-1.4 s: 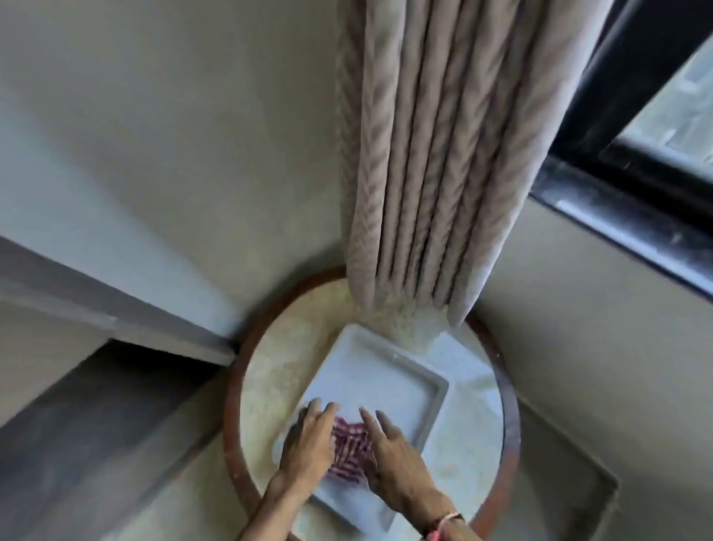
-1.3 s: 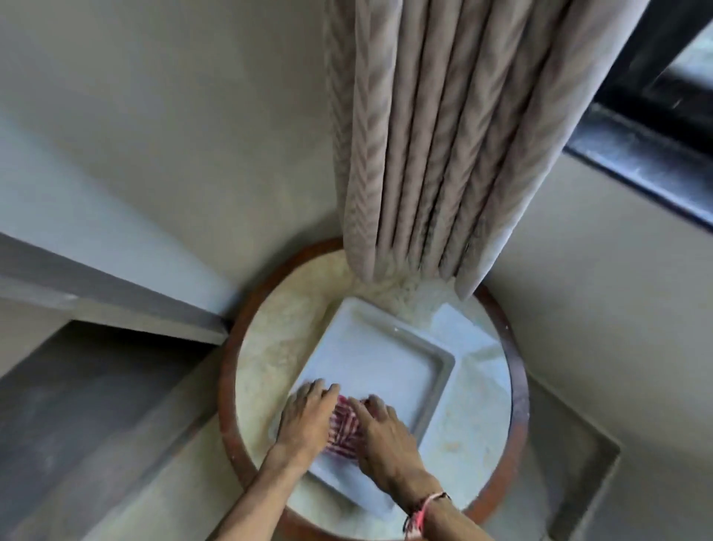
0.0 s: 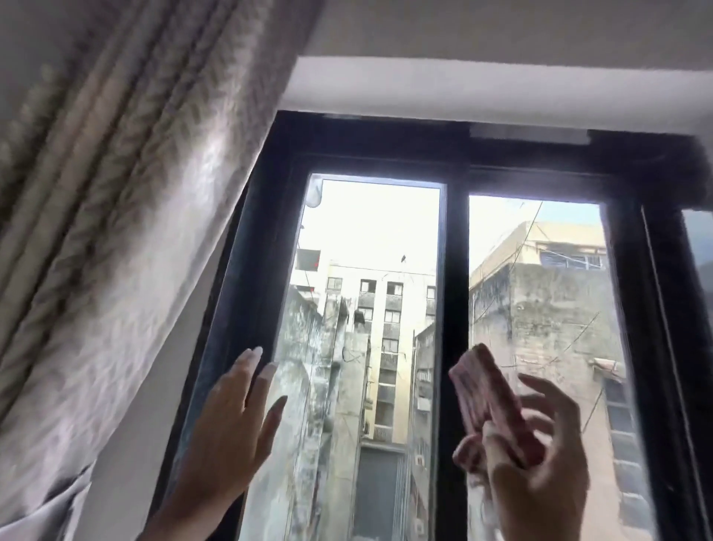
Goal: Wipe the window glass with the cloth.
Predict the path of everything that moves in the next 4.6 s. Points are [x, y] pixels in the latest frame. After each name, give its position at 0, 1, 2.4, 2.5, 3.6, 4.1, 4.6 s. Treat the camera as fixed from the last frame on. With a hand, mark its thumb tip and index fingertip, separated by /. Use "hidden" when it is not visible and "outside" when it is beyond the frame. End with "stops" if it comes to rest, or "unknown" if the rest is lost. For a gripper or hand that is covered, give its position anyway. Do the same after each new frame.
red and white checked cloth: [490, 407] [344, 372] [455, 414] [555, 384] [582, 356] [513, 399] [523, 419]
left hand: [278, 399]/[266, 368] [276, 410]/[260, 365] [365, 402]/[344, 349] [425, 393]/[404, 342] [448, 384]/[443, 342] stops
right hand: [524, 428]/[556, 371] [361, 392]/[334, 362] [455, 439]/[444, 406] [561, 414]/[558, 371] [575, 369]/[581, 347] [511, 417]/[504, 390] [517, 443]/[515, 408]

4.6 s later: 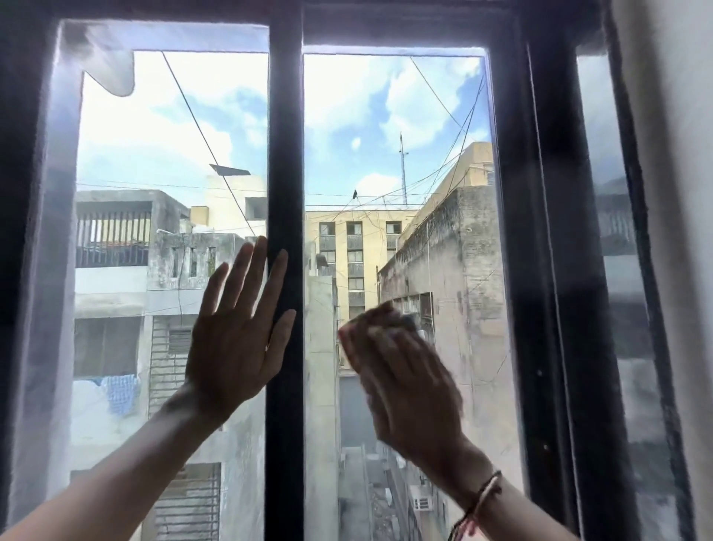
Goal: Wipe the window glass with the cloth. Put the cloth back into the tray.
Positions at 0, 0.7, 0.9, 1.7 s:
red and white checked cloth: [375, 331] [390, 288] [427, 267] hidden
right hand: [374, 360]/[370, 320] [393, 320]/[387, 280] [432, 312]/[426, 264] unknown

